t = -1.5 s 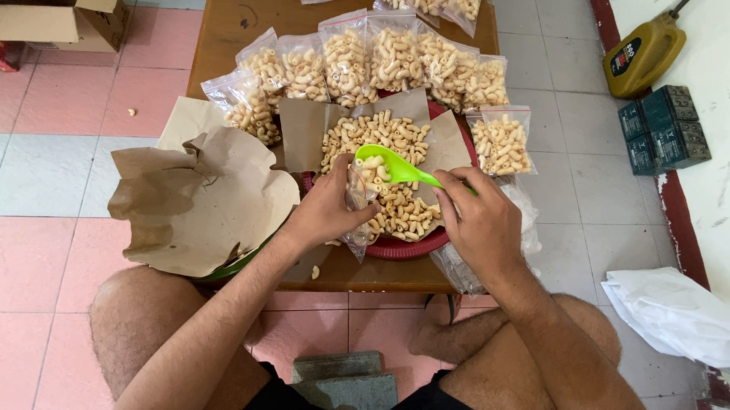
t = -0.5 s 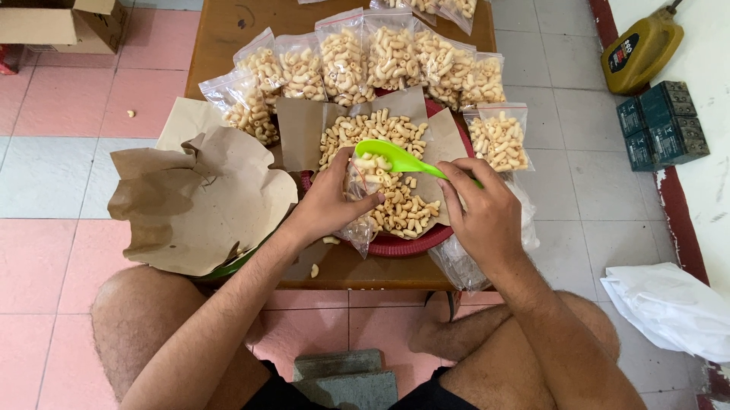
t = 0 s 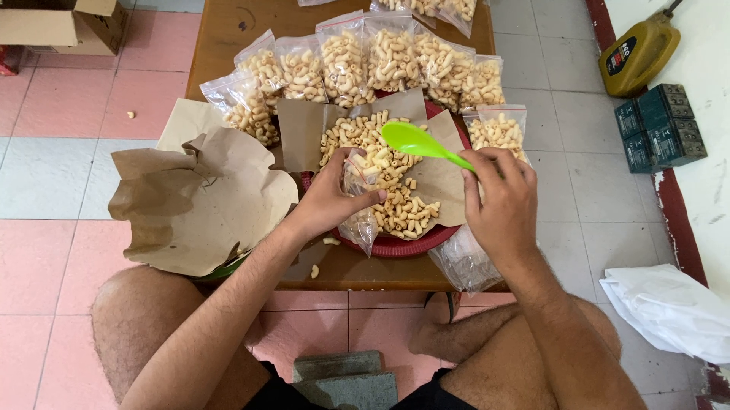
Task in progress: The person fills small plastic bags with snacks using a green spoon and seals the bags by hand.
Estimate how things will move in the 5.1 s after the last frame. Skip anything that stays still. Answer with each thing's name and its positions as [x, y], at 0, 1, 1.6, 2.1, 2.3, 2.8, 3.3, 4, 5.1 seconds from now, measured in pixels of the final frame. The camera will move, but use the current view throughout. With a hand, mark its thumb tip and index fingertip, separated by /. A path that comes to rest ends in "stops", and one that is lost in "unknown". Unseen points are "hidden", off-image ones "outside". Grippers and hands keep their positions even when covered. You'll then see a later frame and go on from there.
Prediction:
green plastic spoon: [422, 143] [419, 212] [392, 223] [451, 188] [443, 185] [414, 179] [428, 145] [422, 218] [407, 157]
small clear zip bag of snacks: [360, 203] [372, 202] [378, 198] [375, 202] [375, 200] [373, 202] [364, 198] [317, 162] [307, 157]
left hand: [386, 198]/[364, 157] [392, 210]/[373, 152] [396, 233]/[379, 159] [375, 244]/[386, 171] [379, 237]/[388, 154] [377, 227]/[386, 144] [357, 209]/[384, 155] [326, 161]/[334, 117] [320, 157]/[324, 112]
right hand: [465, 171]/[458, 156] [426, 193]/[424, 177] [392, 198]/[390, 187] [404, 196]/[401, 191] [409, 196]/[406, 192] [403, 203]/[399, 191] [424, 181]/[426, 161] [468, 214]/[454, 211] [447, 178]/[423, 167]

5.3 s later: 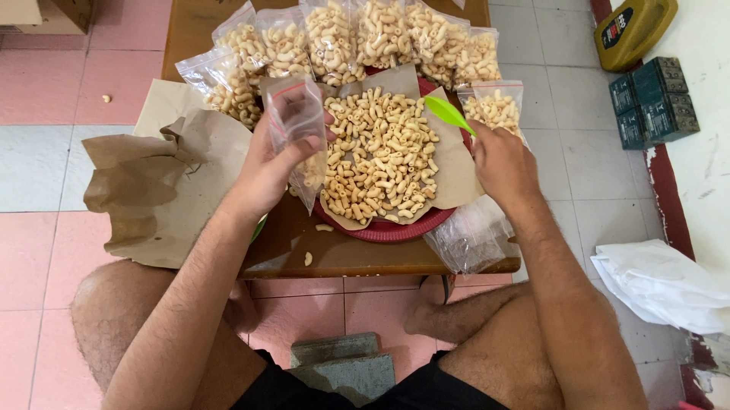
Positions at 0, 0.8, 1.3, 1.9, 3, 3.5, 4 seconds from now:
green plastic spoon: [451, 115] [449, 139] [406, 148] [460, 131] [398, 131] [432, 158] [430, 141]
small clear zip bag of snacks: [300, 137] [331, 145] [354, 157] [342, 139] [350, 145] [315, 148] [348, 149]
left hand: [319, 142]/[319, 91] [354, 175]/[338, 116] [370, 179]/[349, 131] [367, 159]/[341, 115] [363, 170]/[344, 125] [316, 135]/[330, 93] [362, 174]/[349, 131]
right hand: [479, 146]/[468, 127] [484, 161]/[467, 149] [448, 186]/[425, 157] [489, 158]/[474, 144] [442, 181]/[427, 147] [462, 184]/[443, 173] [470, 173]/[450, 155]

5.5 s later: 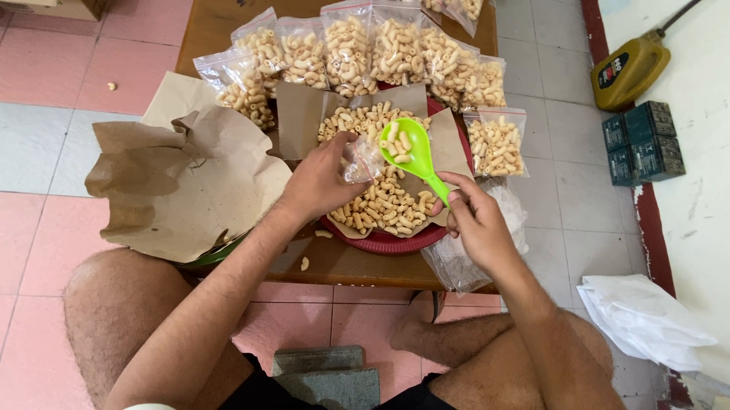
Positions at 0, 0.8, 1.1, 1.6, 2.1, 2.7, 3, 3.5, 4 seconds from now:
green plastic spoon: [416, 158] [424, 173] [415, 177] [414, 153] [439, 159] [455, 184] [428, 205] [436, 160] [424, 138]
small clear zip bag of snacks: [362, 162] [355, 146] [357, 147] [367, 161] [349, 164] [350, 149] [355, 153] [366, 163] [365, 154]
left hand: [365, 188]/[355, 143] [370, 167]/[358, 125] [371, 169]/[360, 127] [374, 186]/[365, 139] [349, 157]/[365, 114] [358, 166]/[374, 108] [363, 171]/[380, 119] [368, 188]/[372, 136] [372, 179]/[369, 131]
right hand: [455, 198]/[438, 174] [453, 202]/[435, 186] [448, 198]/[431, 187] [449, 202]/[435, 169] [469, 193]/[457, 173] [494, 208]/[476, 192] [466, 218]/[444, 212] [476, 194]/[456, 177] [466, 190]/[455, 158]

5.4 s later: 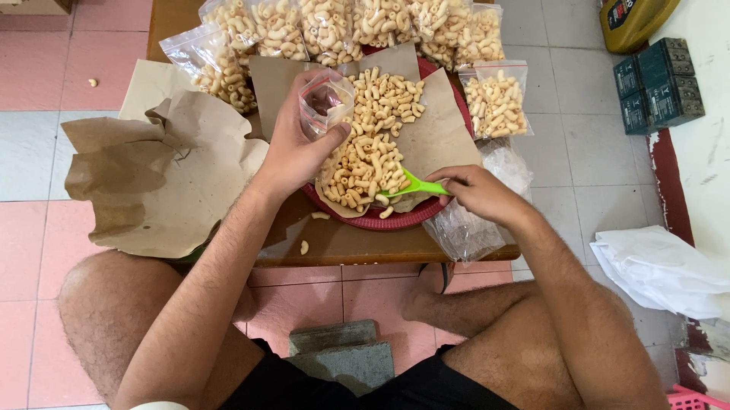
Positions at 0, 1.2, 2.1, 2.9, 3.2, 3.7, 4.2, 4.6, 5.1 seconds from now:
green plastic spoon: [413, 184] [407, 100] [403, 154] [431, 111] [441, 165] [465, 183] stops
small clear zip bag of snacks: [327, 120] [352, 129] [339, 121] [354, 127] [338, 137] [367, 173] [378, 145] [377, 154] [382, 158]
left hand: [344, 126]/[340, 81] [361, 148]/[359, 96] [354, 145]/[349, 89] [360, 154]/[359, 102] [353, 140]/[344, 88] [362, 167]/[394, 113] [388, 149]/[381, 113] [391, 151]/[378, 118] [384, 158]/[378, 125]
right hand: [444, 184]/[423, 180] [458, 151]/[442, 119] [440, 177]/[421, 166] [474, 160]/[457, 130] [479, 180]/[466, 177] [366, 208]/[374, 148] [371, 185]/[382, 133] [374, 175]/[379, 145] [383, 161]/[388, 148]

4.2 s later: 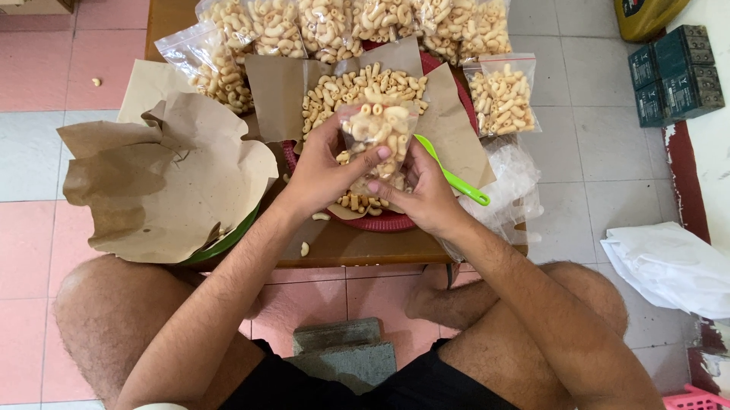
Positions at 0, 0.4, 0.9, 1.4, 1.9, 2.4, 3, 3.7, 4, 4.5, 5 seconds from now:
small clear zip bag of snacks: [378, 148] [377, 157] [382, 160] [385, 163] [386, 161] [385, 161] [383, 164] [380, 160] [383, 157] [384, 153] [376, 161]
left hand: [387, 153]/[380, 115] [391, 154]/[377, 119] [384, 161]/[378, 126] [379, 151]/[379, 134] [377, 149]/[376, 136] [384, 156]/[378, 137] [379, 143]/[374, 132] [357, 131]/[362, 129] [362, 128]/[365, 126] [362, 125]/[361, 124] [368, 134]/[372, 133]
right hand: [371, 188]/[383, 134] [374, 179]/[380, 147] [383, 164]/[388, 150] [390, 152]/[391, 148] [392, 139]/[395, 137] [390, 142]/[396, 132] [393, 138]/[393, 134] [390, 131]/[384, 134] [394, 130]/[390, 136] [417, 120]/[396, 128] [378, 150]/[385, 131]

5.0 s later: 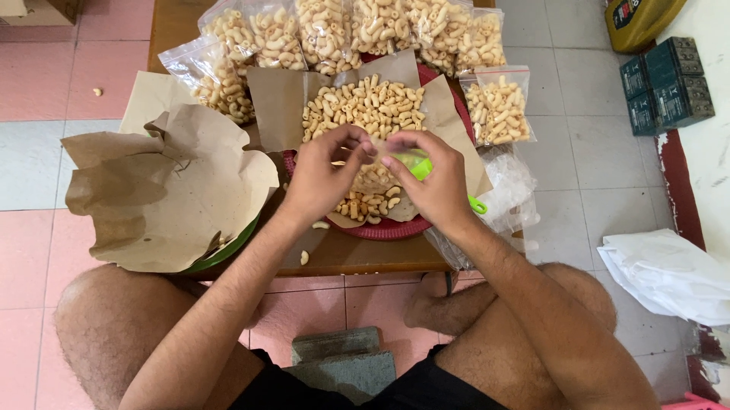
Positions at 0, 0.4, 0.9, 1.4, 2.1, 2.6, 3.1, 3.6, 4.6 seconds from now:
small clear zip bag of snacks: [376, 171] [381, 178] [381, 173] [378, 172] [383, 167] [382, 175] [387, 169] [377, 163] [225, 4]
left hand: [369, 144]/[372, 144] [376, 157]/[383, 153] [372, 151]/[374, 148] [369, 149]/[374, 149] [370, 146]/[375, 143] [376, 151]/[381, 150] [379, 149]/[382, 149] [365, 147]/[367, 144] [65, 161]/[61, 136]
right hand: [378, 160]/[385, 141] [389, 162]/[386, 159] [393, 162]/[390, 159] [397, 156]/[396, 153] [407, 149]/[407, 148] [396, 164]/[397, 148] [411, 151]/[413, 147] [406, 150]/[408, 143] [239, 9]/outside

